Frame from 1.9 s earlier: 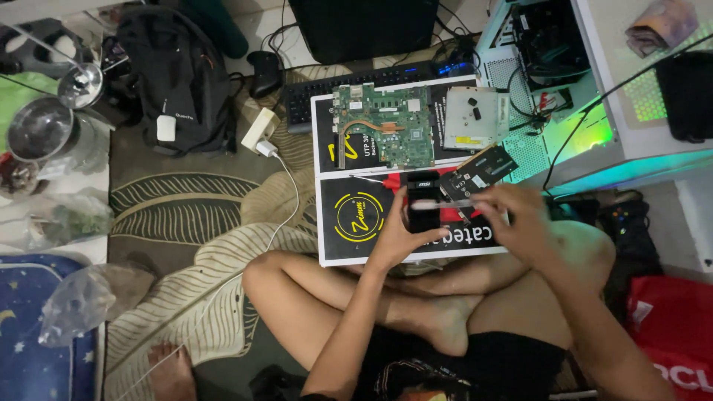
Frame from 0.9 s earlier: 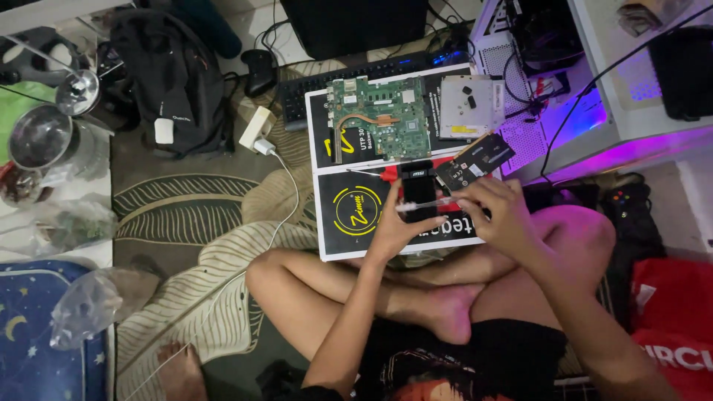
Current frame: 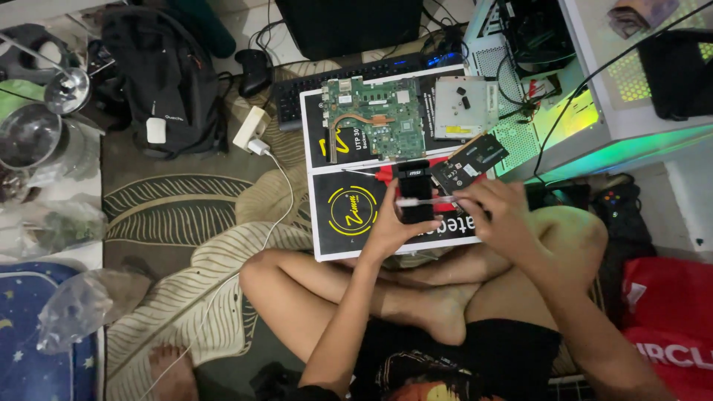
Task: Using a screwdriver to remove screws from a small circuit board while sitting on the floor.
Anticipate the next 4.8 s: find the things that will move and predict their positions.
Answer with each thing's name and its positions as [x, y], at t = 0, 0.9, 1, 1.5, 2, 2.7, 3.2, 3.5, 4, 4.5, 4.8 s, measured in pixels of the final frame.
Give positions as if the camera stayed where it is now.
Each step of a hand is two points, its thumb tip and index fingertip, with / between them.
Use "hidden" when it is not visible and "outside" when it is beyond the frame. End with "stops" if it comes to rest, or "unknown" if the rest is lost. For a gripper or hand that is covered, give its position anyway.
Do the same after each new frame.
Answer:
toothbrush: [442, 199] [475, 199] [455, 207] [447, 212] [447, 214] [471, 213] [474, 214] [443, 225] [446, 226] [449, 195] [460, 188]
left hand: [438, 227]/[412, 177] [397, 187]/[405, 182] [400, 186]/[407, 181] [400, 181]/[407, 173] [405, 180]/[399, 173] [409, 178]/[406, 170] [402, 180]/[402, 171] [409, 175]/[401, 168] [399, 180]/[399, 171] [393, 180]/[399, 173] [390, 180]/[397, 175]
right hand: [458, 199]/[458, 198] [490, 205]/[494, 199] [473, 208]/[474, 205] [467, 213]/[465, 209] [464, 211]/[465, 208] [491, 218]/[493, 211] [486, 214]/[488, 211] [460, 222]/[460, 219] [464, 220]/[463, 218] [470, 209]/[464, 207] [486, 210]/[480, 204]

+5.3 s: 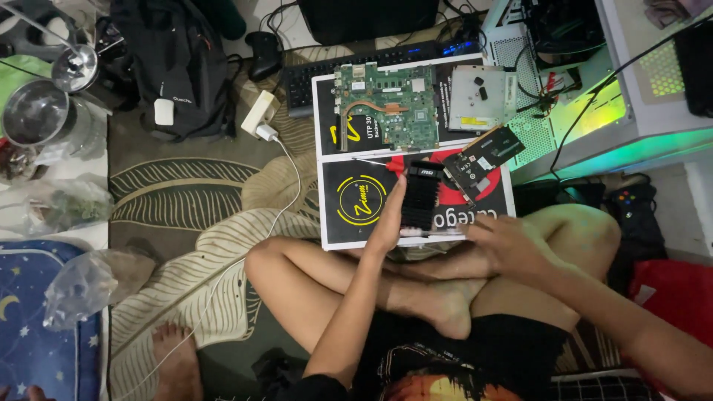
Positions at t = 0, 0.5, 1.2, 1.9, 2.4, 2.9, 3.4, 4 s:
black MSI heatsink: [421, 197] [420, 203] [417, 199] [415, 198] [419, 200] [418, 201] [410, 187] [430, 210]
toothbrush: [444, 232] [460, 205] [447, 240] [447, 225] [439, 230] [445, 202] [467, 205] [466, 231]
left hand: [406, 177]/[412, 171] [405, 178]/[412, 170] [397, 179]/[420, 171] [400, 176]/[411, 166] [404, 179]/[420, 166] [402, 181]/[418, 176] [433, 202]/[420, 177] [446, 223]/[446, 190]
right hand: [468, 256]/[473, 228] [484, 228]/[476, 223] [488, 250]/[478, 241] [486, 233]/[476, 230] [480, 229]/[461, 226] [480, 213]/[470, 209] [493, 227]/[484, 216] [481, 272]/[480, 248]

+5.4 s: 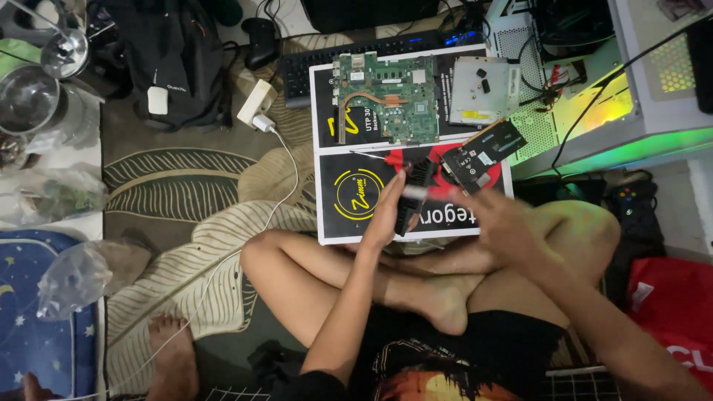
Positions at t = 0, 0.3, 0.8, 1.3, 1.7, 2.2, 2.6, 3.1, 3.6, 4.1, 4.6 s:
toothbrush: [446, 196] [451, 194] [439, 218] [447, 197] [436, 226] [458, 199] [436, 238] [452, 196] [444, 203] [445, 193] [466, 168]
left hand: [401, 174]/[419, 175] [403, 174]/[421, 174] [403, 173]/[421, 172] [402, 171]/[420, 168] [404, 172]/[417, 166] [399, 172]/[417, 165] stops
right hand: [490, 209]/[461, 186] [494, 210]/[465, 193] [485, 224]/[449, 206] [473, 232]/[459, 196] [466, 244]/[453, 216] [482, 222]/[458, 207] [476, 246]/[443, 245] [477, 222]/[453, 206] [466, 242]/[458, 205] [487, 201]/[455, 189] [494, 191]/[472, 178]

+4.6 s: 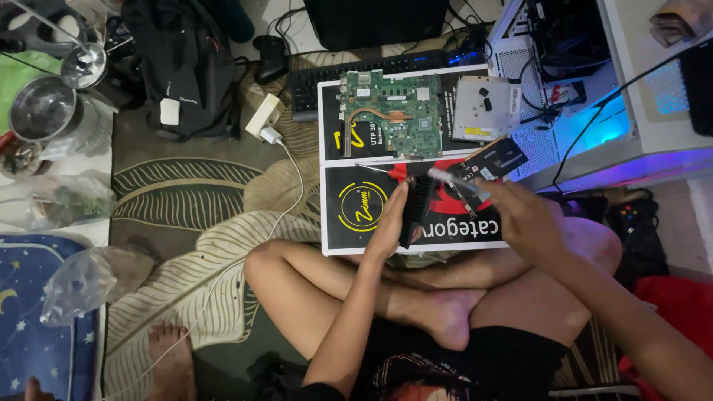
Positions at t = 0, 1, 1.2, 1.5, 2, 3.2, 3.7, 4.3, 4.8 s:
black MSI heatsink: [416, 209] [423, 208] [427, 215] [432, 220] stops
toothbrush: [468, 187] [467, 208] [472, 216] [456, 241] [474, 238] [468, 231] [452, 222] [468, 214] [501, 191]
left hand: [404, 186]/[418, 179] [447, 228]/[431, 194] [449, 223]/[439, 198] [442, 228]/[447, 201] [448, 226]/[449, 203] [449, 227]/[449, 205] [451, 234]/[447, 205] stops
right hand: [495, 210]/[474, 197] [485, 229]/[476, 210] [485, 239]/[478, 223] [469, 270]/[469, 247] [482, 263]/[481, 252] [498, 243]/[484, 231] [471, 216]/[462, 211] [487, 207]/[476, 203] [531, 194]/[514, 188]

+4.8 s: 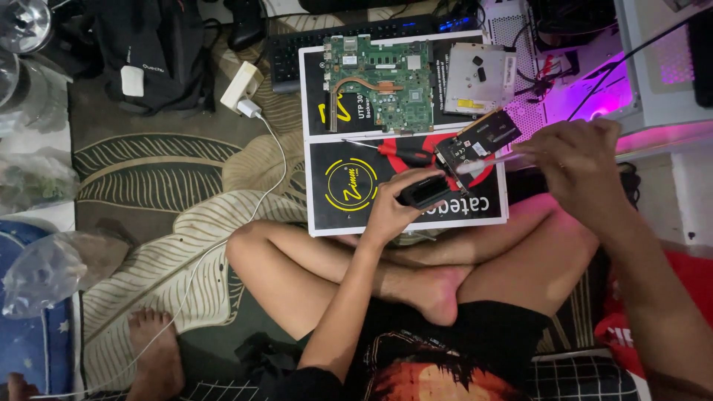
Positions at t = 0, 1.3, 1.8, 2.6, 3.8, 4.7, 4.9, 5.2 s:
black MSI heatsink: [424, 193] [422, 188] [399, 191] [399, 191] [397, 185] [397, 184] [400, 180] [405, 172]
toothbrush: [499, 159] [497, 168] [440, 173] [429, 200] [423, 224] [421, 224] [443, 201] [475, 184]
left hand: [440, 208]/[439, 173] [442, 200]/[436, 167] [382, 157]/[415, 166] [391, 154]/[408, 146] [384, 155]/[404, 145] [385, 153]/[407, 144] [410, 169]/[403, 145] [424, 196]/[391, 155]
right hand: [531, 162]/[513, 156] [512, 168]/[507, 163] [445, 192]/[443, 179] [439, 223]/[445, 214] [435, 252]/[439, 222] [440, 234]/[438, 230] [456, 224]/[454, 210] [482, 210]/[480, 189]

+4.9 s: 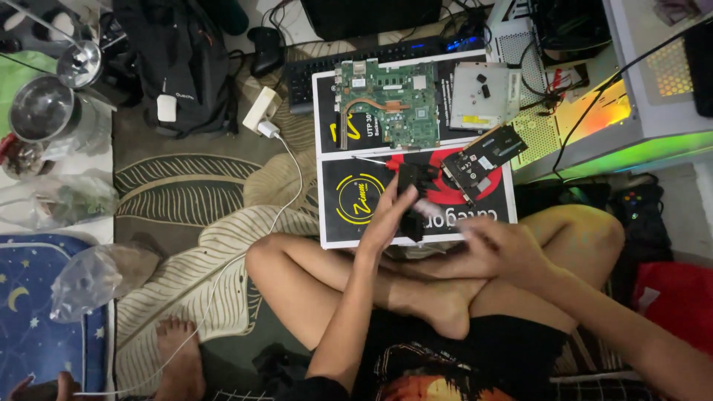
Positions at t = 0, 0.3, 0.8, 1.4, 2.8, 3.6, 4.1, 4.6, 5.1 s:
black MSI heatsink: [411, 202] [415, 194] [421, 210] [417, 212] stops
toothbrush: [452, 222] [482, 205] [455, 223] [437, 236] [457, 237] [441, 225] [448, 225] [435, 253] [447, 247]
left hand: [420, 192]/[413, 169] [434, 217]/[402, 179] [417, 232]/[420, 189] [419, 231]/[406, 200] [418, 232]/[409, 203] stops
right hand: [466, 244]/[463, 231] [490, 230]/[487, 210] [461, 248]/[459, 227] [446, 251]/[445, 240] [458, 262]/[457, 248] [444, 242]/[444, 232] [450, 245]/[450, 233] [444, 264]/[445, 253] [449, 263]/[449, 252]

